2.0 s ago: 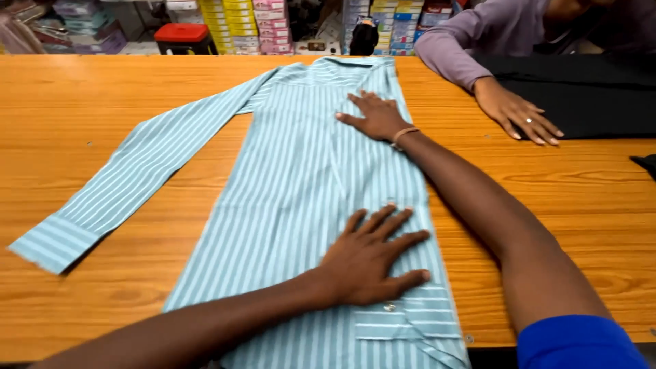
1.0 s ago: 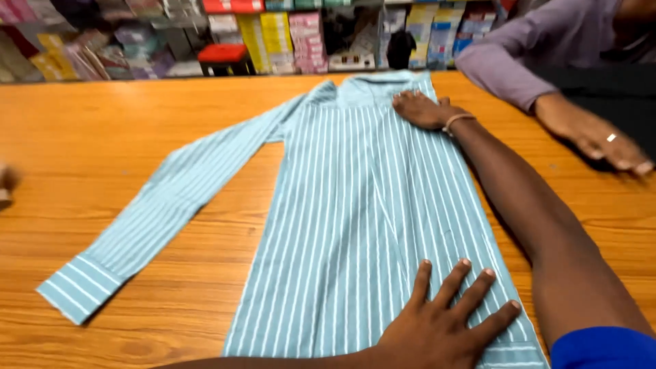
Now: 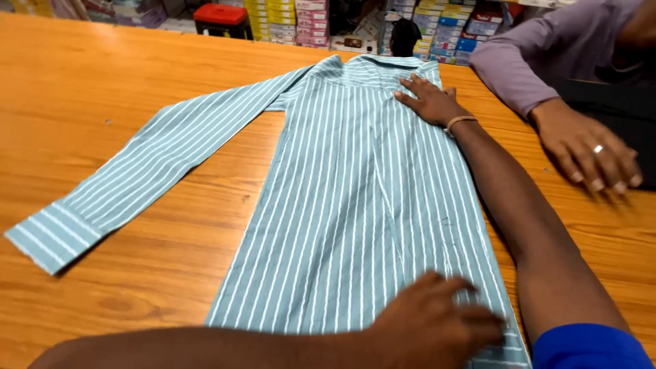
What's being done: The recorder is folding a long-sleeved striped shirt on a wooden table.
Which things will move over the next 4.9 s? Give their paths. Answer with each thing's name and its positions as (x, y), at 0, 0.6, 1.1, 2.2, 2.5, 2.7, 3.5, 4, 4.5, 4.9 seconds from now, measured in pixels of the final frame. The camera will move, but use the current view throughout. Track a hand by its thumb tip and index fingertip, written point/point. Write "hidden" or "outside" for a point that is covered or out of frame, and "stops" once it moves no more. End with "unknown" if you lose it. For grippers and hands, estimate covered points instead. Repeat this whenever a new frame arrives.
left hand: (492, 362)/(502, 331) (480, 365)/(498, 303) outside/(534, 343) (479, 360)/(503, 317) (475, 359)/(501, 318) (474, 359)/(502, 319) (485, 361)/(521, 333) (482, 362)/(519, 333) (485, 362)/(524, 340) (482, 357)/(520, 333)

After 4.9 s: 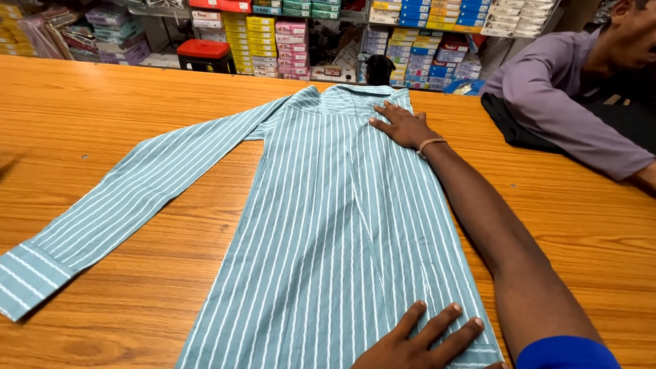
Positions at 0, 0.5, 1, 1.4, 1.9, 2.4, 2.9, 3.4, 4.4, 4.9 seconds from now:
left hand: outside/(498, 349) outside/(501, 350) outside/(499, 353) outside/(488, 339) outside/(484, 345) (446, 367)/(458, 301) outside/(479, 337) outside/(483, 366) outside/(483, 366) outside/(487, 346)

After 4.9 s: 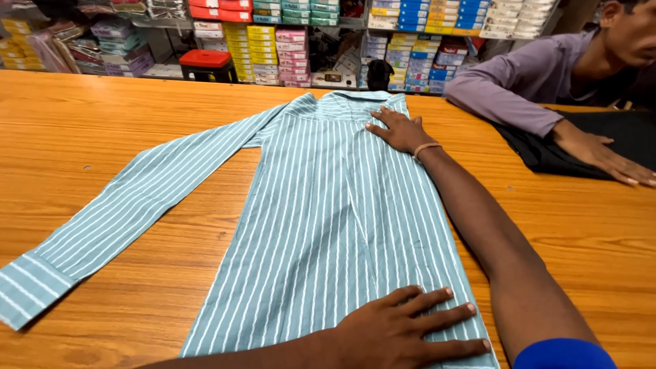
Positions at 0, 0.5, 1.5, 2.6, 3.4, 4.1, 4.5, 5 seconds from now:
left hand: outside/(486, 345) outside/(485, 346) outside/(469, 334) outside/(476, 341) outside/(484, 339) outside/(487, 335) outside/(484, 322) outside/(484, 325)
right hand: (367, 128)/(371, 113) (366, 130)/(371, 115) (365, 127)/(371, 111) (359, 179)/(370, 146) (362, 154)/(373, 132) (371, 152)/(382, 132) (364, 140)/(376, 120) (365, 146)/(376, 126)

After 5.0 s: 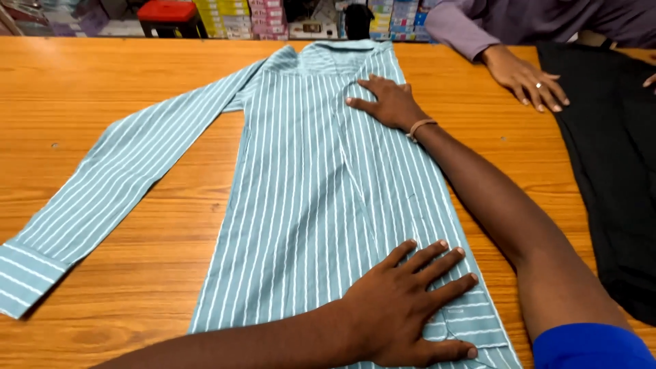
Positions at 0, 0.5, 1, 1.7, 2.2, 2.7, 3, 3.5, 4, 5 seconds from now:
light blue striped long-sleeved shirt: (326, 193) (326, 193) (326, 193) (326, 193) (337, 206) (336, 202) (339, 199) (341, 200) (352, 196) (353, 193)
left hand: (470, 354)/(470, 274) (475, 360)/(473, 282) (457, 287)/(447, 229) (451, 290)/(442, 234) (472, 315)/(459, 242) (471, 335)/(460, 251) (470, 343)/(454, 259) (198, 176)/(152, 151) (135, 129)/(122, 144) (236, 183)/(213, 169)
right hand: (349, 102)/(360, 80) (348, 103)/(359, 81) (350, 104)/(360, 82) (351, 104)/(361, 81) (347, 105)/(358, 80) (346, 104)/(356, 79) (347, 103)/(356, 77) (351, 104)/(359, 79) (368, 85)/(383, 86) (449, 64)/(456, 52)

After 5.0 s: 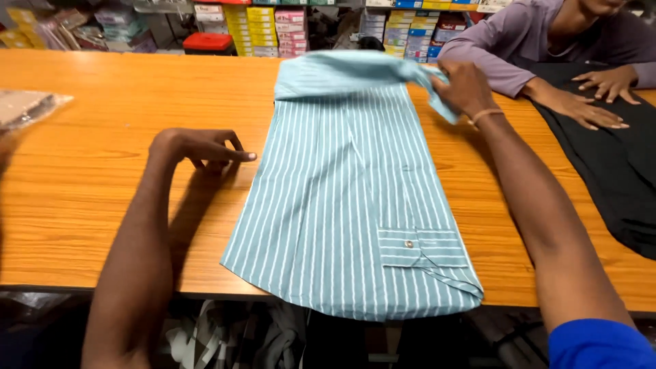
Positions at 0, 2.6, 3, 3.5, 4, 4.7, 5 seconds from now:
light blue striped long-sleeved shirt: (346, 174) (373, 183) (354, 187) (349, 182) (356, 184) (372, 182) (361, 167)
left hand: (255, 158)/(239, 152) (314, 268)/(313, 237) (312, 294)/(323, 239) (310, 291)/(319, 245) (303, 287)/(308, 275) (342, 195)/(335, 161) (346, 204)/(341, 169)
right hand: (431, 77)/(438, 69) (316, 80)/(334, 61) (302, 156)/(303, 126) (297, 136)/(304, 110) (293, 139)/(300, 113) (306, 130)/(311, 108) (303, 131)/(307, 110)

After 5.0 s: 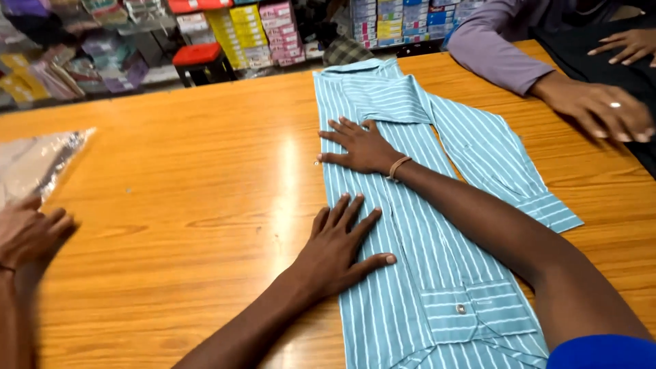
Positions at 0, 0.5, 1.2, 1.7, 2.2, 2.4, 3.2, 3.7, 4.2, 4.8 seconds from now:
left hand: (392, 259)/(377, 210) (401, 279)/(381, 216) (417, 309)/(407, 238) (414, 314)/(404, 245) (439, 336)/(444, 276) (420, 280)/(414, 225) (423, 335)/(444, 276) (418, 346)/(432, 276) (408, 273)/(403, 213) (238, 151)/(207, 142)

